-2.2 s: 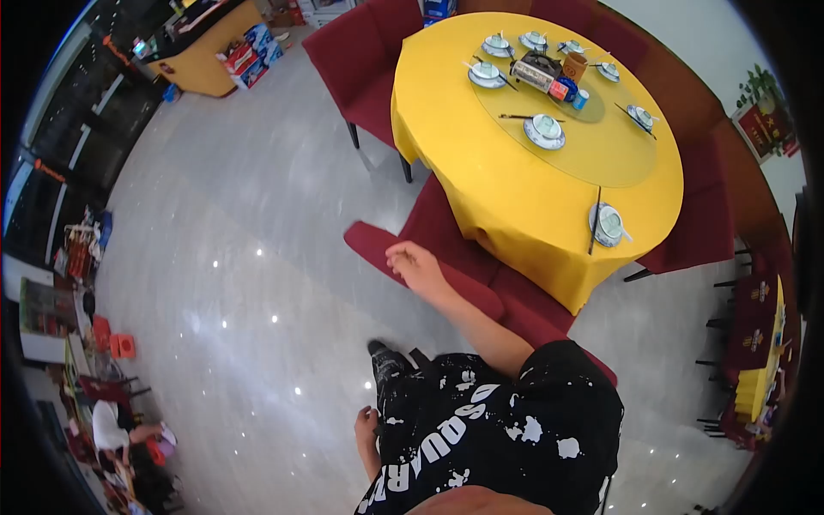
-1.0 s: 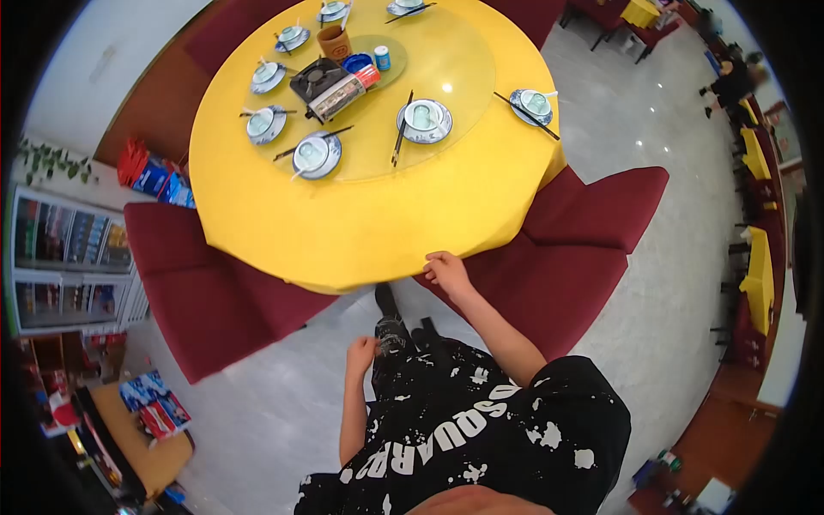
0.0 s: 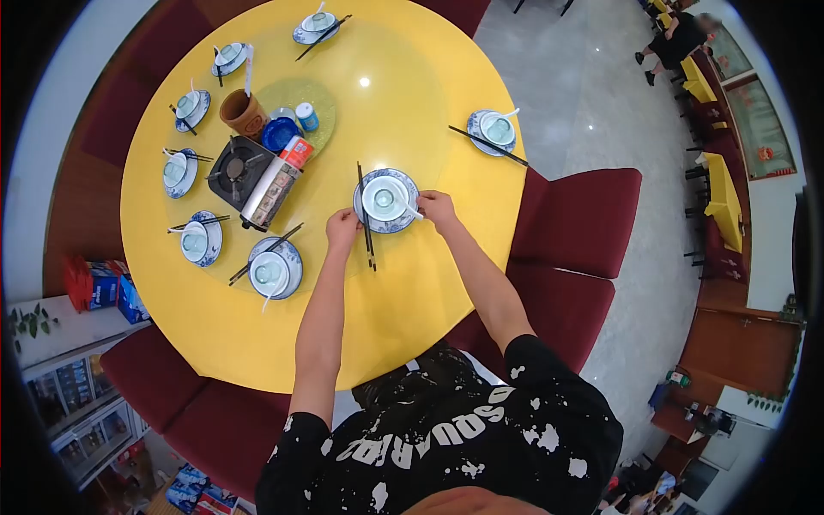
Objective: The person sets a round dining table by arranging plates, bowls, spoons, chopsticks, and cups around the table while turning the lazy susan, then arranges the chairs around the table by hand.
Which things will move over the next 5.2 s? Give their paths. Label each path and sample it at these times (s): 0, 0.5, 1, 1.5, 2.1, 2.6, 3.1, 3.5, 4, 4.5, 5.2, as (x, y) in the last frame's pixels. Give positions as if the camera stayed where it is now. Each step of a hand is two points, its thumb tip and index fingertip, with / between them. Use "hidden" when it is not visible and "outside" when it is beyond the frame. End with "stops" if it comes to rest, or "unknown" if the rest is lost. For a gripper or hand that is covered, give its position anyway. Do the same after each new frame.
blue-white plate with bowl, cup and spoon: (386, 200) (440, 256) (456, 251) stops
blue-white plate with bowl, cup and spoon: (273, 268) (273, 268) (273, 268) (273, 268) (273, 268) (273, 268) (273, 268) (273, 268) (273, 268) (276, 267) (269, 287)
pair of black chopsticks: (366, 216) (425, 280) (446, 275) stops
left hand: (355, 212)/(358, 212) (423, 283)/(421, 281) (445, 278)/(438, 276) (447, 280)/(446, 279) (453, 278)/(448, 280) (456, 280)/(449, 279) (446, 283)/(446, 283) (386, 321)/(391, 318) (271, 365)/(276, 358) (241, 303)/(242, 296) (251, 305)/(255, 302)
right hand: (416, 198)/(414, 196) (466, 241)/(462, 238) (478, 231)/(473, 229) (496, 233)/(495, 229) (487, 293)/(484, 294) (485, 289)/(480, 289) (488, 289)/(483, 289) (486, 289)/(481, 285) (285, 313)/(289, 309) (296, 285)/(304, 277) (295, 282)/(295, 274)

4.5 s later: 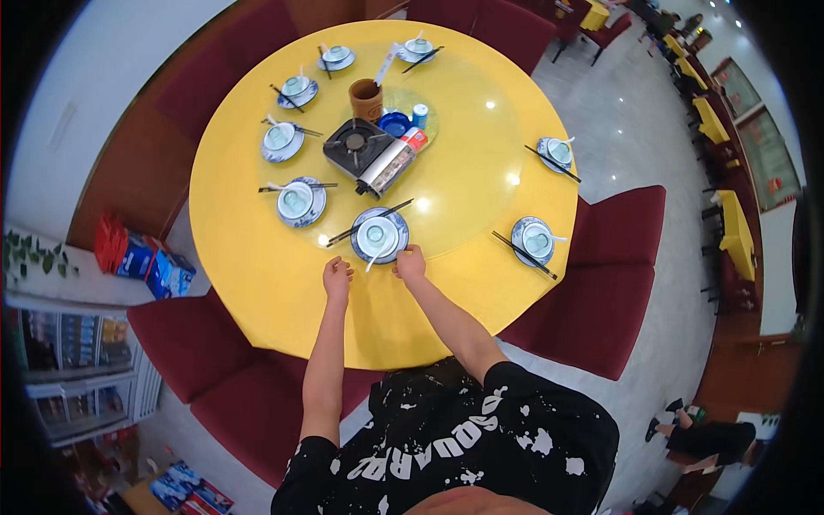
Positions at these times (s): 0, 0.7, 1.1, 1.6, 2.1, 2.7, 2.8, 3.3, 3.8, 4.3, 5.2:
blue-white plate with bowl, cup and spoon: (380, 234) (371, 251) (356, 302) (347, 319) stops
left hand: (341, 261)/(340, 257) (349, 265)/(352, 265) (336, 317)/(337, 316) (325, 331)/(324, 326) (311, 311)/(309, 305) (319, 312)/(319, 312) (317, 313)/(318, 313) (291, 348)/(292, 343) (348, 446)/(351, 442) (358, 502)/(357, 499) (224, 467)/(224, 466)
right hand: (399, 252)/(405, 247) (400, 248)/(399, 242) (383, 297)/(382, 289) (374, 317)/(374, 309) (372, 329)/(373, 329) (374, 313)/(375, 311) (374, 312)/(374, 310) (399, 356)/(398, 353) (403, 383)/(402, 380) (335, 433)/(336, 428) (170, 392)/(176, 385)

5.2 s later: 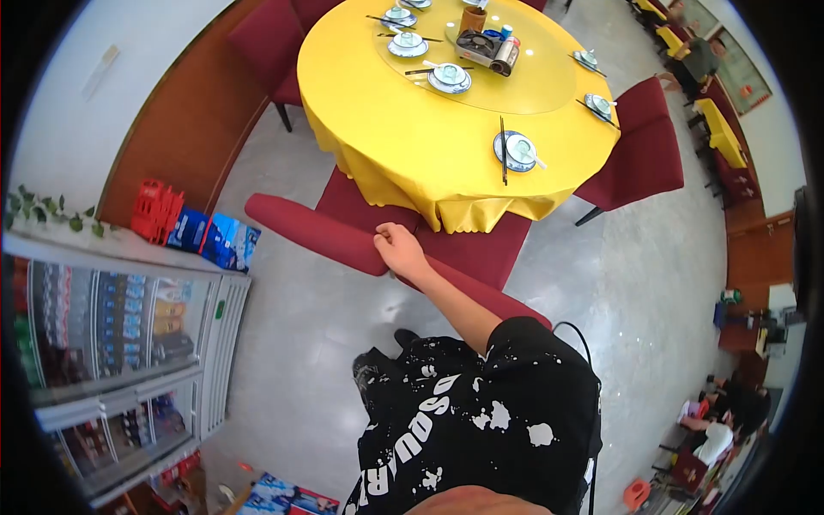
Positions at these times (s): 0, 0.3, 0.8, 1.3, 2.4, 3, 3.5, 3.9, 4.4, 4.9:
blue-white plate with bowl, cup and spoon: (449, 79) (449, 79) (449, 79) (449, 79) (448, 81) (428, 124) stops
pair of black chopsticks: (439, 70) (439, 70) (439, 70) (439, 70) (437, 79) (408, 128) (406, 142) (408, 135) (409, 132) (414, 131)
left hand: (378, 416)/(376, 416) (291, 370)/(291, 372) (231, 194)/(235, 195) (288, 113)/(289, 115) (438, 68)/(440, 70) (410, 114)/(410, 114) (409, 124)/(408, 124) (409, 123)/(409, 125) (408, 121)/(404, 129) (406, 130)/(399, 138)
right hand: (379, 236)/(381, 230) (309, 206)/(316, 202) (301, 181)/(313, 183) (317, 142)/(324, 146) (455, 91)/(460, 96) (440, 137)/(447, 138) (436, 158)/(440, 167) (385, 147)/(389, 162) (382, 137)/(390, 141) (391, 131)/(397, 135)

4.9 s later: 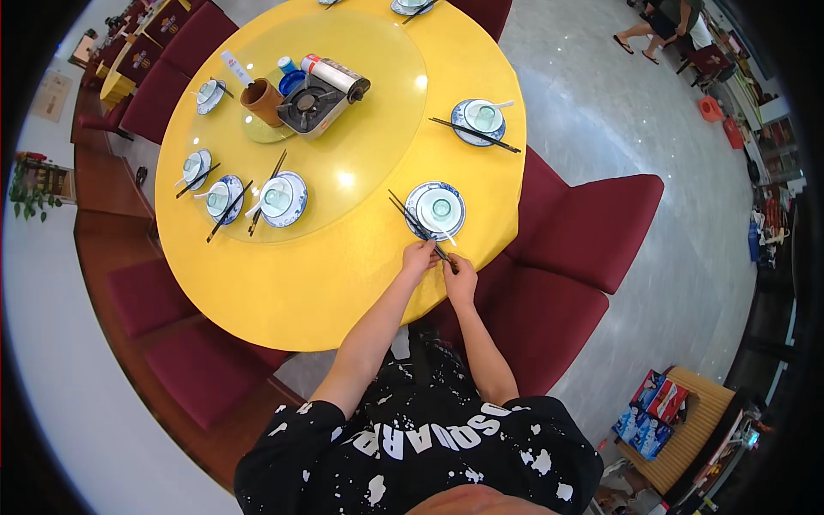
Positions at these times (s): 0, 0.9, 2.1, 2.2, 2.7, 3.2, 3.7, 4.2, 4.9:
blue-white plate with bowl, cup and spoon: (282, 198) (282, 198) (282, 198) (282, 198) (283, 199) (285, 200) (278, 263) (272, 286) (267, 284)
left hand: (434, 240)/(438, 250) (423, 234)/(427, 239) (348, 306)/(354, 308) (321, 315)/(327, 316) (237, 217)/(240, 214) (258, 201)/(263, 199) (253, 271)/(257, 268) (250, 292)/(253, 288) (228, 299)/(230, 295)
right hand: (447, 262)/(451, 256) (450, 252)/(451, 253) (421, 260)/(419, 255) (372, 246)/(372, 241) (291, 215)/(304, 203) (297, 212)/(308, 198) (294, 269)/(302, 253) (286, 296)/(293, 281) (246, 303)/(241, 296)

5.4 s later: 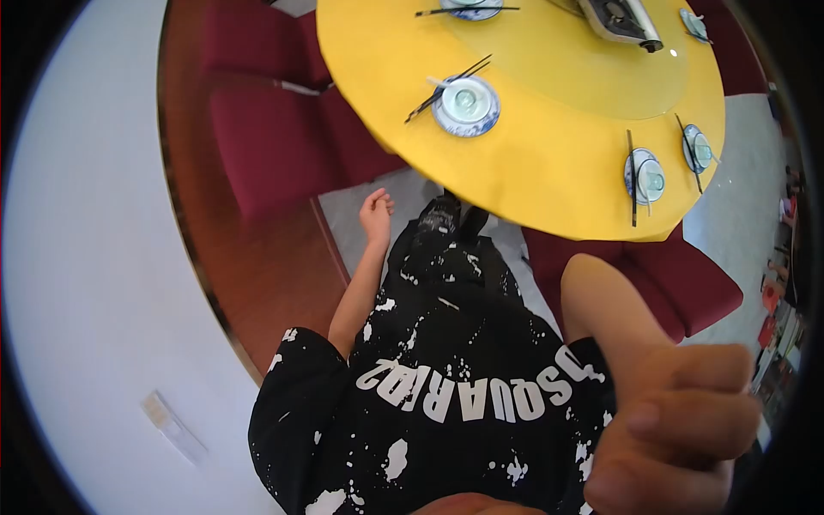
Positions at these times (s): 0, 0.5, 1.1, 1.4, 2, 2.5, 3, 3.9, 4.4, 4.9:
left hand: (381, 199)/(383, 190) (325, 245)/(328, 238) (234, 214)/(236, 208) (229, 179)/(233, 177) (194, 58)/(197, 53) outside outside outside outside outside
right hand: outside (241, 479)/(217, 454) (118, 321)/(113, 308) (100, 218)/(97, 204) (84, 141)/(86, 126) (81, 54)/(82, 42) unknown

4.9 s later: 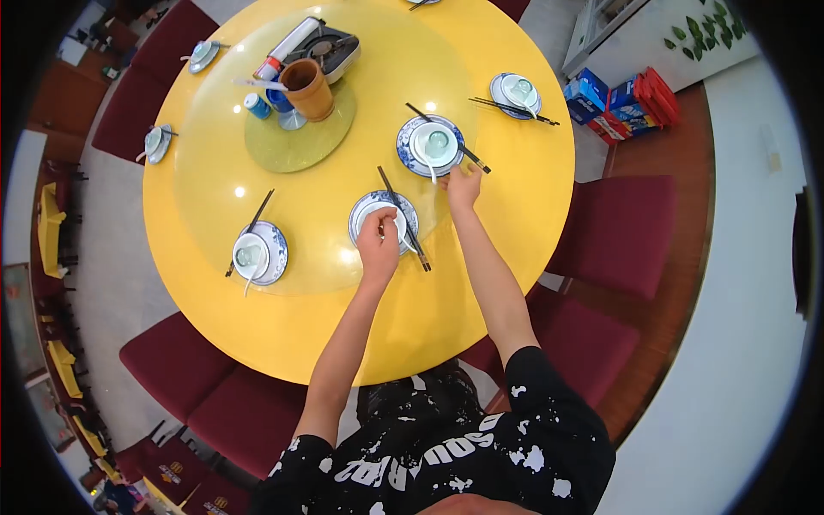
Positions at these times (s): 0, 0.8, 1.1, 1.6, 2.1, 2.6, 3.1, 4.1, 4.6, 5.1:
blue-white plate with bowl, cup and spoon: (516, 95) (516, 95) (516, 95) (516, 95) (516, 95) (516, 95) (516, 95) (523, 141) (529, 166) (529, 166)
blue-white plate with bowl, cup and spoon: (430, 145) (465, 180) (481, 197) (500, 253) (485, 250) stops
left hand: (387, 219)/(392, 213) (433, 175)/(427, 175) (447, 194)/(441, 194) (471, 251)/(467, 251) (456, 252)/(452, 248) (456, 252)/(453, 250) (450, 255)/(452, 253) stops
right hand: (456, 168)/(461, 168) (495, 197)/(494, 196) (512, 214)/(512, 210) (526, 268)/(527, 263) (530, 269)/(529, 264) (539, 257)/(534, 254) (523, 137)/(518, 138) (520, 164)/(517, 165) (549, 206)/(546, 208) (568, 199)/(566, 196)

